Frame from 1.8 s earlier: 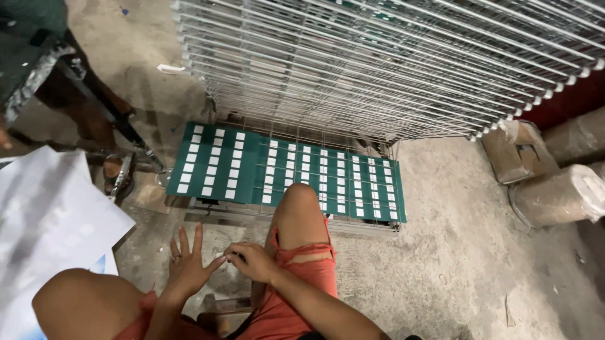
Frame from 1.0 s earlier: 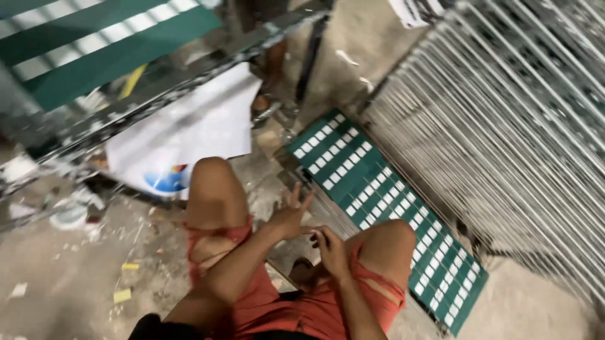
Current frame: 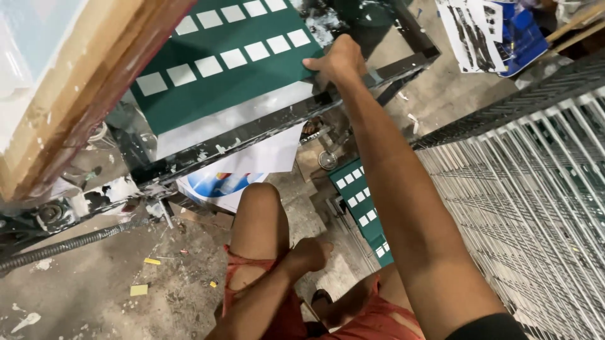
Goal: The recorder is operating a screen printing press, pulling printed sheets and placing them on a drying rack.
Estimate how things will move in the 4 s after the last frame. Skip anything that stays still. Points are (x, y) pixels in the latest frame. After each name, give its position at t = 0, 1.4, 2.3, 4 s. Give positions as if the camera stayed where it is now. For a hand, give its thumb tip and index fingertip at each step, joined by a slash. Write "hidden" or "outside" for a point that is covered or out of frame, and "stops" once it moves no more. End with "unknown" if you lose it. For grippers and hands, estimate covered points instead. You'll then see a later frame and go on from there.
green sheet printed with white squares: (219, 52) outside outside hidden
left hand: (322, 253)/(325, 255) (343, 279)/(356, 269) (346, 256)/(349, 246) outside
right hand: (306, 62)/(331, 60) outside outside (392, 207)/(396, 201)

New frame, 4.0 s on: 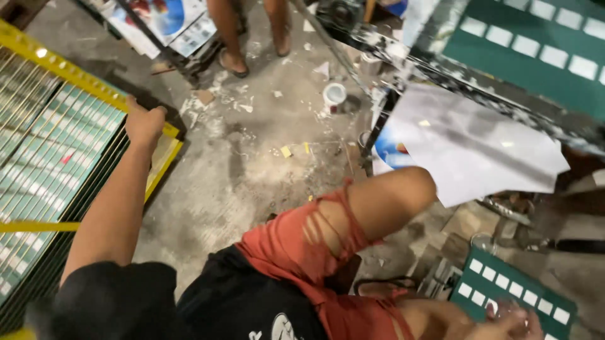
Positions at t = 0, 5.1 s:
left hand: (161, 106)/(124, 93) (155, 131)/(136, 108)

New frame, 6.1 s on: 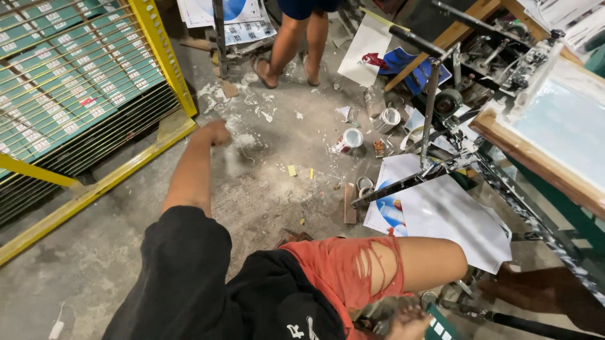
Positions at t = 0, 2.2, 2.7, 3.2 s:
left hand: (224, 138)/(223, 120) (260, 215)/(272, 206) (258, 216)/(269, 207) (267, 72)/(237, 49)

